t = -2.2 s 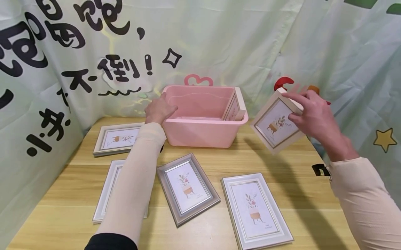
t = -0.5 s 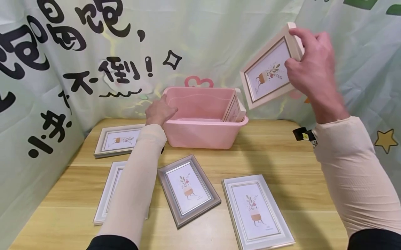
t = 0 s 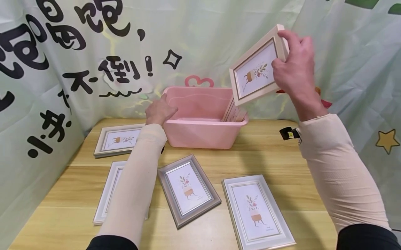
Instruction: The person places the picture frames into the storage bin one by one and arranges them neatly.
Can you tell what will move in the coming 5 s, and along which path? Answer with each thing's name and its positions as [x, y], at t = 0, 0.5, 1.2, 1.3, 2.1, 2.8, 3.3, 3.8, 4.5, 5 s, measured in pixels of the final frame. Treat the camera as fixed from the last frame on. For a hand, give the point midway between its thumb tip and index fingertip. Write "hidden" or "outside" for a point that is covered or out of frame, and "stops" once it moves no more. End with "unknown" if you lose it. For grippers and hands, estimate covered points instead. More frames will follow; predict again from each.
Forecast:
cream wooden picture frame: [258, 69] [249, 77] [236, 90] [234, 92] [233, 98] [228, 105] [226, 108] stops
right hand: [283, 43] [270, 52] [252, 67] [250, 69] [246, 78] [239, 85] [235, 89] [235, 90] [234, 98] [233, 99]

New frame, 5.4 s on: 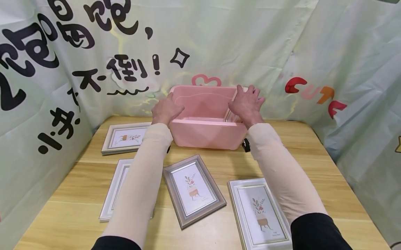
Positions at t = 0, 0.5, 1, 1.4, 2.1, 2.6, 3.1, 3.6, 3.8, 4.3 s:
right hand: [239, 92] [235, 91] [238, 101] [238, 117] [239, 143] [238, 160] [235, 176] [236, 185] [237, 188] [239, 190]

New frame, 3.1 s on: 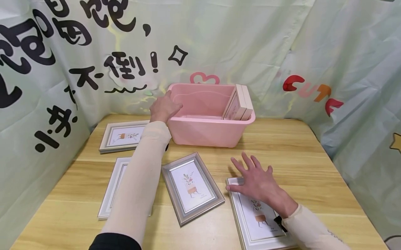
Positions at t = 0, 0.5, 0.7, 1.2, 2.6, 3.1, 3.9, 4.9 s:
white picture frame with gold trim: [260, 212] [260, 212] [260, 212] [260, 211] [259, 210] [259, 200] [260, 187] [262, 172]
right hand: [233, 173] [234, 182] [235, 186] [237, 187] [238, 186] [240, 172] [244, 160] [253, 147]

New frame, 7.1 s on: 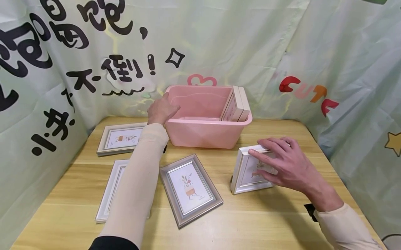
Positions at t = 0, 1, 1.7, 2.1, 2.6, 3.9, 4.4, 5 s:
white picture frame with gold trim: [258, 168] [261, 180] [261, 178] [260, 166] [259, 139] [252, 83] [246, 79] [242, 84]
right hand: [257, 163] [266, 163] [263, 163] [265, 147] [274, 118] [283, 59] [275, 55] [264, 62]

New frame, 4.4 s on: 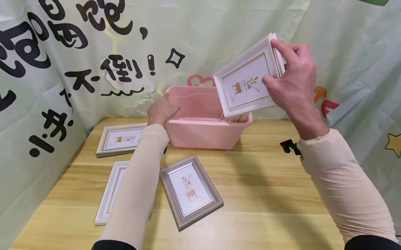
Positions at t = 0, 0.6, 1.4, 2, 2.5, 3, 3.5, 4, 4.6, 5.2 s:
white picture frame with gold trim: [247, 80] [243, 84] [237, 92] [234, 95] [233, 95] [231, 98] [228, 102] [225, 105] [222, 107] [222, 109]
right hand: [276, 56] [266, 63] [254, 69] [250, 71] [248, 71] [244, 74] [239, 80] [236, 85] [234, 88] [231, 95]

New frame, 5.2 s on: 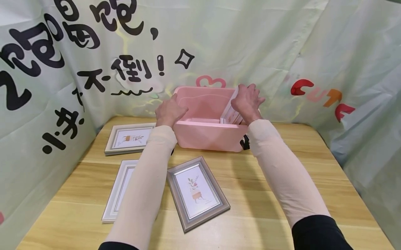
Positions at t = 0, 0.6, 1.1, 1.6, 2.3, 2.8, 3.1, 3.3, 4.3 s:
right hand: [240, 96] [241, 98] [239, 96] [225, 92] [207, 116] [198, 138] [192, 152] [189, 157] [186, 173]

